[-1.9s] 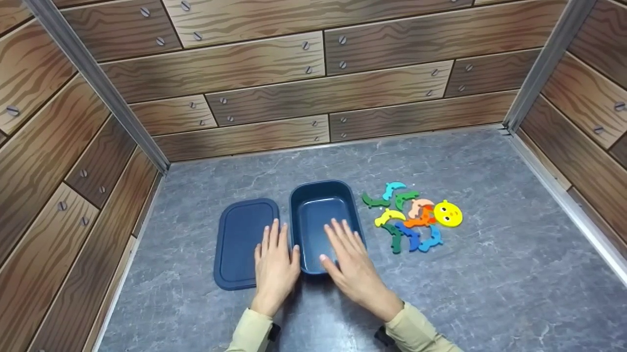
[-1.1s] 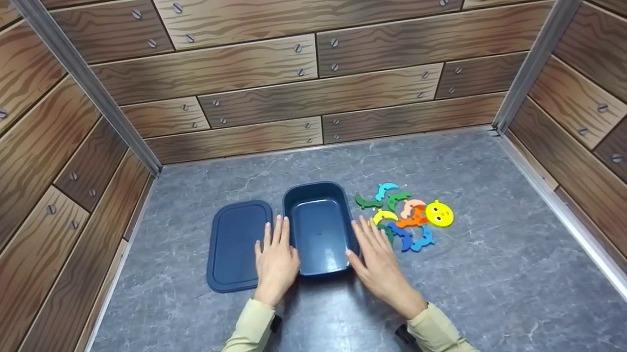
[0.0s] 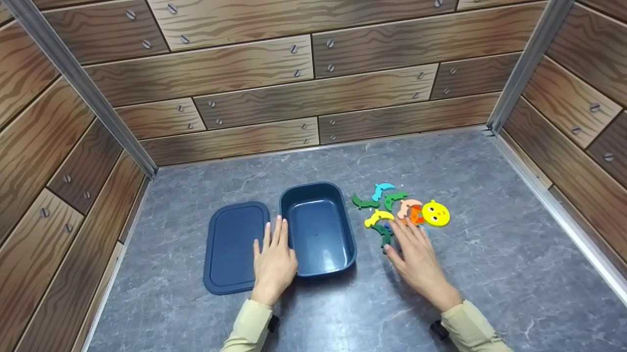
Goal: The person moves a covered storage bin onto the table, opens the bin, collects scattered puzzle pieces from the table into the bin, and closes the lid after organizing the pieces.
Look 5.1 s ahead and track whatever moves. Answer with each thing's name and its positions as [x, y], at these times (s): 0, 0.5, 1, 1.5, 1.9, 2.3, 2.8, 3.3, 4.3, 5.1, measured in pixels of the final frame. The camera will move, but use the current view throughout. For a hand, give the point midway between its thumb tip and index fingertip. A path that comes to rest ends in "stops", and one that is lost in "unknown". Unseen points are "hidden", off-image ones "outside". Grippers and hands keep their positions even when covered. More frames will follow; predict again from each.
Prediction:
dark green curved puzzle piece: [384, 234] [384, 234] [384, 234] [384, 234] [384, 234] [380, 234] [381, 234] [382, 234] [378, 231] [372, 226]
right hand: [394, 236] [391, 238] [384, 240] [383, 240] [382, 239] [384, 238] [387, 239] [390, 240] [386, 235] [379, 229]

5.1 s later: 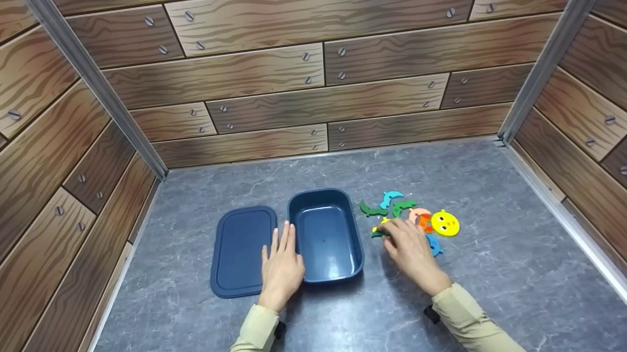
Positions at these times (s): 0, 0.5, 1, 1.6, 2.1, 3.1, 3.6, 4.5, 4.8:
dark green curved puzzle piece: [380, 234] [375, 230] [363, 226] [344, 226] [333, 229] [330, 244] stops
right hand: [387, 238] [378, 233] [365, 229] [348, 230] [338, 233] [339, 229] [358, 216] [372, 212] [372, 214]

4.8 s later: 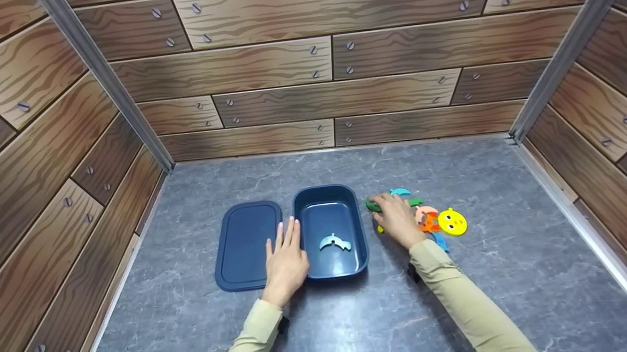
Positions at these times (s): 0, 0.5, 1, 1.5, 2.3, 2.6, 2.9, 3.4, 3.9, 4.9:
green curved puzzle piece: [373, 206] [373, 208] [372, 207] [374, 210] [375, 205] [372, 204] [368, 203] [360, 204] [348, 204] [330, 212]
right hand: [378, 211] [376, 215] [375, 216] [377, 215] [376, 209] [373, 208] [369, 207] [362, 208] [352, 210] [336, 220]

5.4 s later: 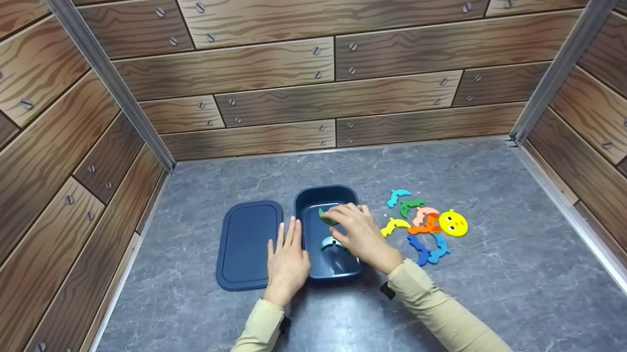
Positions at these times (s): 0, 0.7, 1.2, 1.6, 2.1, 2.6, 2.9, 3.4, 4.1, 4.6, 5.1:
right hand: [333, 226] [330, 232] [338, 227] [354, 216] [377, 209] [392, 206] [397, 204] [401, 202] [398, 204] stops

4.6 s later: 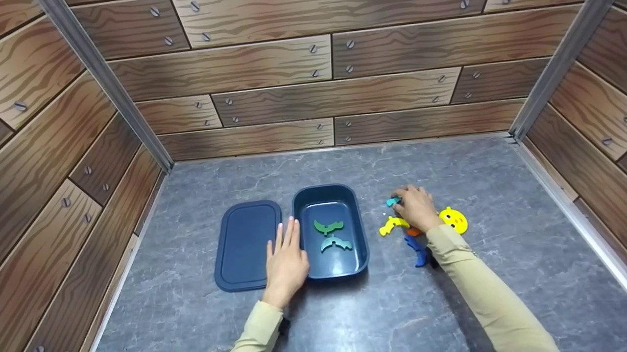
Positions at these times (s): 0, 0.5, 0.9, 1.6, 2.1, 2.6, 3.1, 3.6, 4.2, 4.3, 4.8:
turquoise curved puzzle piece: [393, 201] [392, 202] [389, 205] [383, 207] [375, 206] [363, 206] [350, 209] [336, 215] [322, 224] [321, 225] [309, 235]
right hand: [399, 206] [397, 208] [394, 209] [388, 211] [381, 210] [370, 210] [357, 213] [343, 218] [331, 227] [330, 228] [336, 223]

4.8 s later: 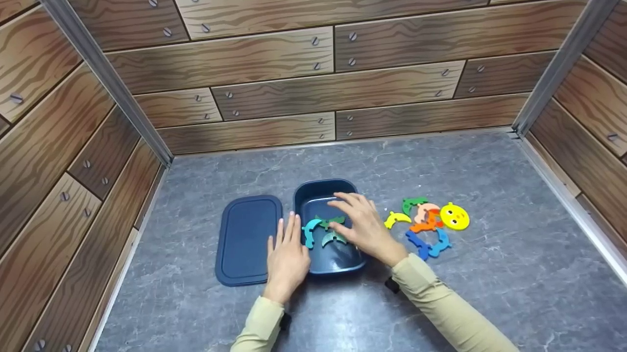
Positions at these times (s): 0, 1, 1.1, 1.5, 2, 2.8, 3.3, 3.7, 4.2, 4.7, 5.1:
yellow curved puzzle piece: [397, 218] [397, 218] [397, 218] [397, 218] [397, 218] [389, 228] [388, 225] [387, 221] [386, 217] [378, 215] [368, 218]
right hand: [337, 218] [385, 213] [388, 213] [393, 216] [394, 222] [393, 230] [392, 227] [391, 224] [389, 219] [383, 217] [376, 218]

